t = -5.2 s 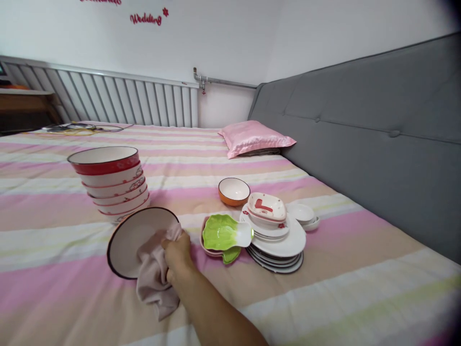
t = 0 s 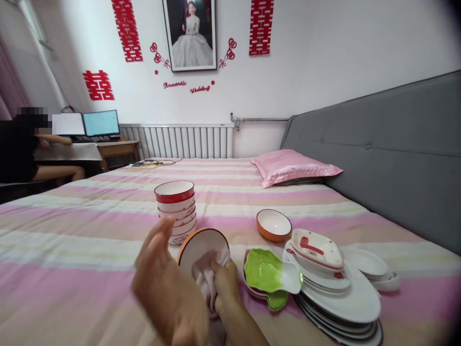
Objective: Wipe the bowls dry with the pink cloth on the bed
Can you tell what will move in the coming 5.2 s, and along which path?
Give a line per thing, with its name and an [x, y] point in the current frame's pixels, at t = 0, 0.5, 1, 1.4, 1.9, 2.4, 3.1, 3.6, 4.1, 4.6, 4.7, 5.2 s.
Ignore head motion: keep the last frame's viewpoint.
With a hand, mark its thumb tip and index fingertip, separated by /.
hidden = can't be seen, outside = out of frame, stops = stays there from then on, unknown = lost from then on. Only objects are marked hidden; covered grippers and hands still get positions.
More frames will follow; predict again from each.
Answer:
orange bowl with white interior: [204, 258] [216, 253] [211, 260] [208, 256] [197, 253] [206, 255] [209, 268] [207, 266] [206, 259] [211, 257] [207, 263] [205, 265]
pink cloth: [209, 286] [218, 290] [219, 293] [211, 292] [204, 292] [210, 303] [219, 294] [217, 294] [209, 288] [218, 293] [217, 295] [213, 295]
left hand: [182, 312]/[162, 240] [196, 244]/[206, 232] [194, 255]/[201, 239] [189, 257]/[194, 247] [180, 256]/[189, 242] [187, 265]/[183, 240] [201, 264]/[212, 246] [198, 266]/[207, 243] [185, 265]/[189, 246] [189, 256]/[198, 233] [190, 257]/[202, 235] [189, 262]/[202, 241]
right hand: [211, 259]/[213, 254] [226, 244]/[227, 242] [225, 244]/[227, 240] [217, 250]/[219, 247] [204, 253]/[207, 247] [206, 258]/[208, 247] [229, 248]/[222, 238] [223, 246]/[219, 241] [212, 252]/[212, 254] [223, 247]/[223, 237] [225, 248]/[220, 236] [222, 247]/[219, 239]

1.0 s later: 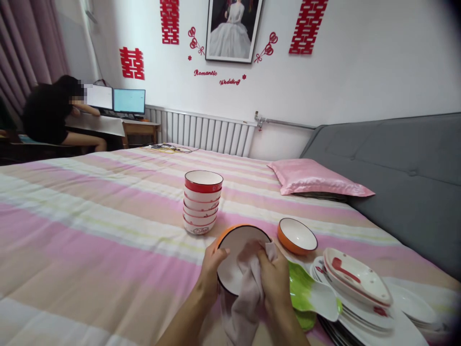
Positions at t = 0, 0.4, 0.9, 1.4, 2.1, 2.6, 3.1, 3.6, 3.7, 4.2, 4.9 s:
orange bowl with white interior: [243, 258] [239, 252] [233, 248] [238, 251] [245, 266] [242, 263] [238, 255] [247, 255] [243, 260] [238, 262] [245, 252]
pink cloth: [247, 293] [238, 290] [240, 291] [240, 302] [254, 296] [251, 295] [238, 286] [250, 294] [250, 296] [245, 295] [244, 291]
left hand: [232, 249]/[235, 233] [223, 249]/[227, 240] [217, 247]/[223, 234] [223, 258]/[215, 230] [241, 261]/[248, 243] [237, 261]/[243, 239] [222, 257]/[222, 238] [233, 250]/[234, 226] [234, 251]/[239, 229] [227, 256]/[236, 235] [228, 252]/[227, 224]
right hand: [257, 244]/[256, 239] [248, 248]/[247, 245] [242, 249]/[241, 242] [238, 254]/[236, 242] [266, 250]/[258, 237] [259, 246]/[252, 239] [243, 249]/[241, 250] [258, 246]/[255, 236] [260, 248]/[254, 235] [256, 246]/[251, 237] [251, 247]/[250, 241]

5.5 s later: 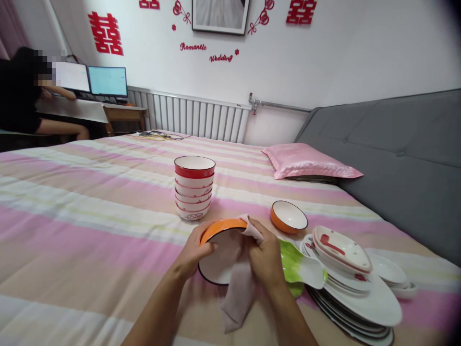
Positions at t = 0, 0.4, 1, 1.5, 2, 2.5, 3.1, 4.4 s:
orange bowl with white interior: [225, 251] [226, 242] [236, 239] [224, 253] [224, 240] [236, 234] [228, 252] [227, 251]
pink cloth: [241, 277] [236, 270] [239, 273] [240, 278] [233, 269] [237, 269] [250, 269] [250, 269]
left hand: [217, 247]/[227, 223] [213, 240]/[221, 214] [218, 234]/[223, 210] [216, 248]/[228, 223] [208, 239]/[217, 214] [214, 233]/[219, 210] [220, 247]/[231, 224] [224, 254]/[231, 220]
right hand: [248, 238]/[239, 217] [241, 230]/[238, 223] [246, 229]/[244, 221] [247, 237]/[238, 224] [238, 232]/[237, 226] [241, 231]/[240, 224] [252, 235]/[243, 226] [254, 242]/[244, 236]

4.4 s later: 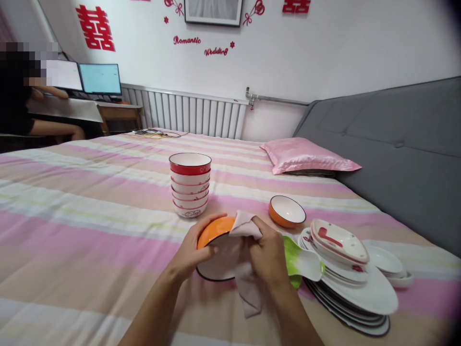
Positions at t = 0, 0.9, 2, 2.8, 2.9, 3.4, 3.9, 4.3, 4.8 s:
orange bowl with white interior: [223, 248] [227, 232] [221, 233] [219, 254] [218, 249] [221, 234] [222, 249] [218, 232] [220, 230]
pink cloth: [246, 264] [235, 258] [232, 261] [242, 260] [242, 260] [229, 260] [247, 260] [235, 251] [227, 268]
left hand: [220, 251]/[227, 217] [208, 231]/[211, 206] [207, 233]/[207, 207] [213, 243]/[226, 221] [211, 240]/[223, 217] [211, 234]/[205, 206] [216, 237]/[226, 218] [203, 229]/[210, 220] [206, 233]/[209, 213]
right hand: [251, 238]/[240, 232] [235, 227]/[234, 222] [229, 228]/[230, 227] [239, 233]/[231, 229] [238, 232]/[231, 228] [225, 231]/[226, 224] [244, 230]/[237, 224] [226, 231]/[225, 229] [217, 236]/[220, 227]

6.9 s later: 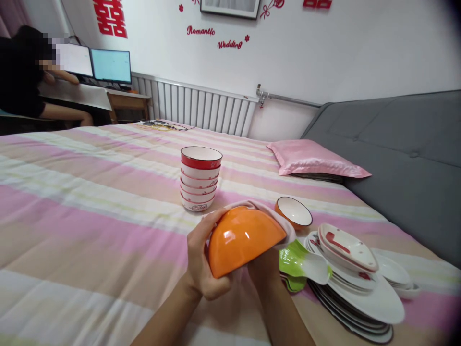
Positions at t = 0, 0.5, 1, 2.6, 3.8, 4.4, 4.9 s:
orange bowl with white interior: [245, 239] [238, 237] hidden [221, 215] [220, 215] [225, 218] [230, 214]
pink cloth: hidden hidden [227, 244] [230, 236] [228, 243] [229, 245] [237, 236]
left hand: [229, 266]/[229, 211] [233, 250]/[207, 209] unknown

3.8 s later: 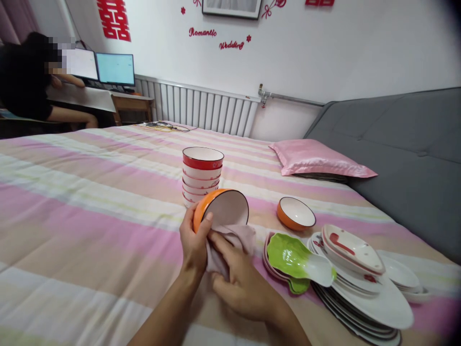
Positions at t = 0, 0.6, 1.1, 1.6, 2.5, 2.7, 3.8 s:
orange bowl with white interior: [221, 215] [226, 218] [232, 214] [222, 216] [231, 212] [228, 212] [216, 215]
pink cloth: [229, 243] [230, 246] [238, 237] [234, 233] [243, 238] [242, 231] [260, 230]
left hand: [210, 212]/[207, 202] [213, 211]/[214, 202] [223, 212]/[217, 196] [212, 206]/[212, 200] [226, 222]/[218, 198] [220, 219]/[217, 197] [200, 208]/[205, 197]
right hand: [217, 280]/[201, 227] [216, 272]/[200, 234] [226, 247]/[211, 234] [226, 246]/[208, 234] [226, 250]/[210, 238] [229, 248]/[212, 227] [262, 225]/[264, 209]

